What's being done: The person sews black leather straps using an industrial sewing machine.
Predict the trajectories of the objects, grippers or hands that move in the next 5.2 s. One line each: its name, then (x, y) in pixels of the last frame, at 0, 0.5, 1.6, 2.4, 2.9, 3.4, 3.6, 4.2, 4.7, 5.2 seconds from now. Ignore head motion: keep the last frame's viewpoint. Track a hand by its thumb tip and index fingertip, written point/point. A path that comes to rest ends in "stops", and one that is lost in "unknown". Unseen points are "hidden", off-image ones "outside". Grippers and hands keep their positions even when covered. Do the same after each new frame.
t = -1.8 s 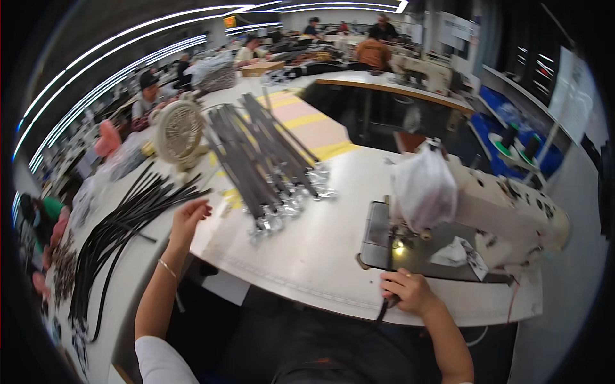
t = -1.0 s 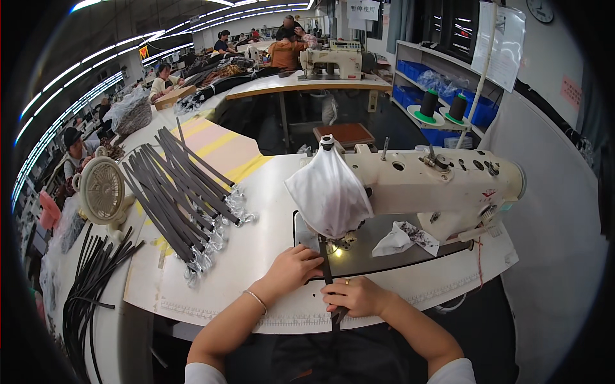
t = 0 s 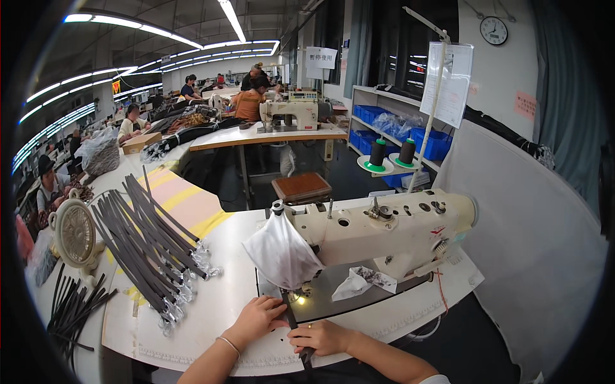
black leather strap with metal clasp: (290, 315) (293, 314) (292, 314) (290, 310) (288, 307) (285, 298) (283, 292) (268, 237) (265, 221) (260, 223)
thread snips on a red cord: (307, 354) (313, 353) (315, 354) (313, 354) (314, 353) (313, 351) (311, 344) (332, 334) (342, 333) hidden
left hand: (285, 325)/(285, 307) (290, 325)/(289, 305) (292, 324)/(291, 305) (290, 324)/(289, 304) (290, 324)/(289, 304) (291, 324)/(289, 304) (291, 324)/(290, 304) (285, 315)/(288, 308) (277, 284)/(280, 278) (277, 287)/(278, 284)
right hand: (298, 351)/(299, 344) (301, 350)/(295, 342) (304, 348)/(298, 342) (300, 350)/(299, 343) (302, 350)/(300, 342) (301, 347)/(303, 342) (301, 339)/(301, 334) (327, 329)/(321, 322) (332, 325)/(331, 319) (461, 207)/(463, 197)

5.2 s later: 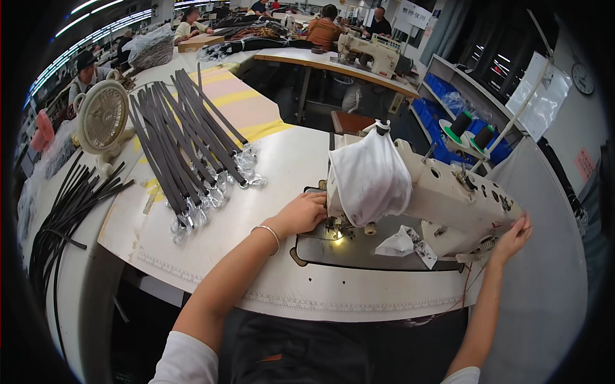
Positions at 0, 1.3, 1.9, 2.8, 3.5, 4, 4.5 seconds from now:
black leather strap with metal clasp: (332, 144) (295, 163) (293, 163) (294, 161) (293, 162) (295, 173) (296, 190)
left hand: (325, 218)/(327, 215) (325, 230)/(325, 227) (326, 230)/(325, 225) (327, 226)/(326, 223) (329, 225)/(327, 223) (324, 251)/(321, 245) (336, 266)/(337, 254)
right hand: (522, 219)/(526, 210) (532, 229)/(525, 235) (526, 240)/(519, 238) (530, 227)/(526, 232) (532, 231)/(527, 234) (525, 243)/(519, 238) (521, 256)/(518, 254)

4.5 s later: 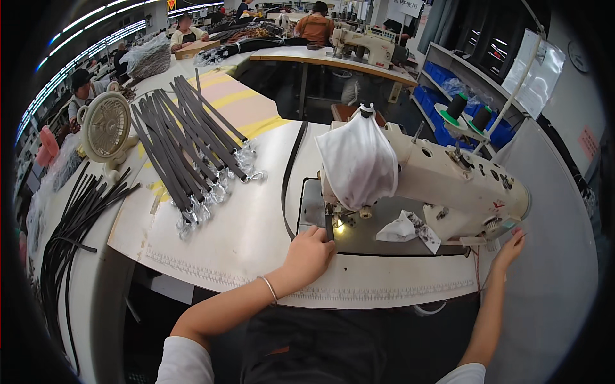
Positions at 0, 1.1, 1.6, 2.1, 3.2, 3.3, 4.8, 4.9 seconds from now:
black leather strap with metal clasp: (286, 182) (333, 286) (331, 286) (328, 279) (327, 254) (327, 254) (321, 254) (321, 254)
thread snips on a red cord: hidden (341, 323) (331, 330) (321, 339) hidden hidden hidden hidden
left hand: (332, 253)/(332, 241) (308, 360)/(317, 352) (317, 279)/(324, 258) (316, 254)/(322, 239) (321, 255)/(325, 242) (321, 255)/(325, 242) (315, 254)/(319, 241) (314, 254)/(319, 240)
right hand: (520, 232)/(517, 230) (324, 320)/(321, 326) (321, 329)/(324, 326) (309, 345)/(306, 341) (316, 327)/(310, 329) (316, 327)/(310, 329) (310, 324)/(302, 320) (310, 324)/(302, 319)

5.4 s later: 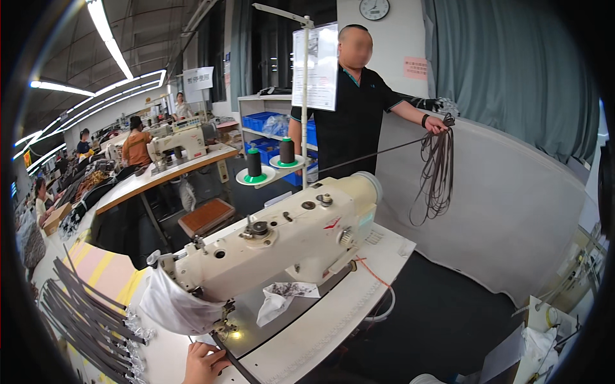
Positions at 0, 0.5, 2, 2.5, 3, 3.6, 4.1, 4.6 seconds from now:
black leather strap with metal clasp: (231, 357) (231, 360) (225, 353) (220, 348) (215, 345) (216, 347) stops
thread snips on a red cord: hidden hidden hidden hidden (426, 338) (470, 314) (476, 305) (416, 367)
left hand: (228, 365)/(224, 353) (225, 363)/(222, 352) (219, 361)/(216, 350) stops
right hand: outside outside outside (253, 367)/(245, 361) (439, 318)/(424, 322) (480, 299)/(468, 306) (486, 286)/(475, 294) (423, 348)/(413, 356)

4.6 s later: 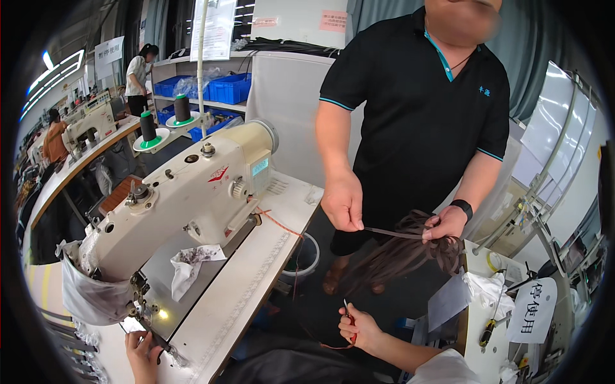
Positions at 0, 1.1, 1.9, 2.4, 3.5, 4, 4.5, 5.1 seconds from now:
black leather strap with metal clasp: (152, 333) (155, 339) (152, 331) (147, 324) (142, 319) stops
thread snips on a red cord: (351, 322) (357, 318) (273, 345) (192, 343) (184, 341) (226, 307) (286, 149) hidden
sewing machine handwheel: (264, 135) (264, 135) (264, 135) (264, 135) (264, 135) (264, 135) (264, 135) (284, 119)
left hand: (157, 348)/(150, 333) (156, 349)/(149, 334) (169, 350)/(154, 333) (173, 350)/(156, 332) (158, 343)/(153, 331) (163, 338)/(154, 328) stops
right hand: (353, 301)/(344, 310) (359, 295)/(351, 306) (274, 349)/(263, 358) (188, 341)/(172, 344) (186, 331)/(171, 332) (221, 300)/(203, 297) (271, 144)/(269, 134) (285, 115)/(291, 120)

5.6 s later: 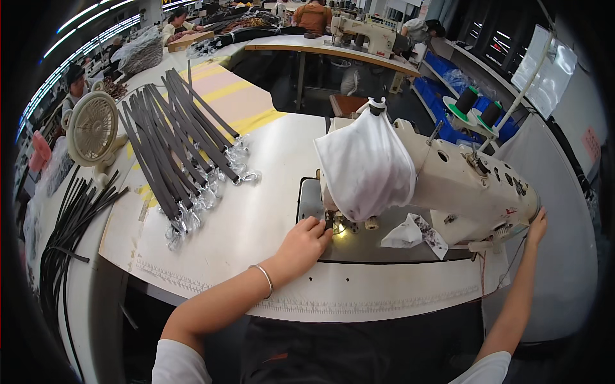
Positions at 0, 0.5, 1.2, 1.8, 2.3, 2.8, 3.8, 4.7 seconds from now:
right hand: (541, 206)/(538, 208) (535, 208)/(529, 215) (538, 195)/(540, 197) (538, 206)/(532, 214) (539, 196)/(538, 199) (537, 210)/(532, 212) (538, 209)/(534, 211) (531, 216)/(526, 214)

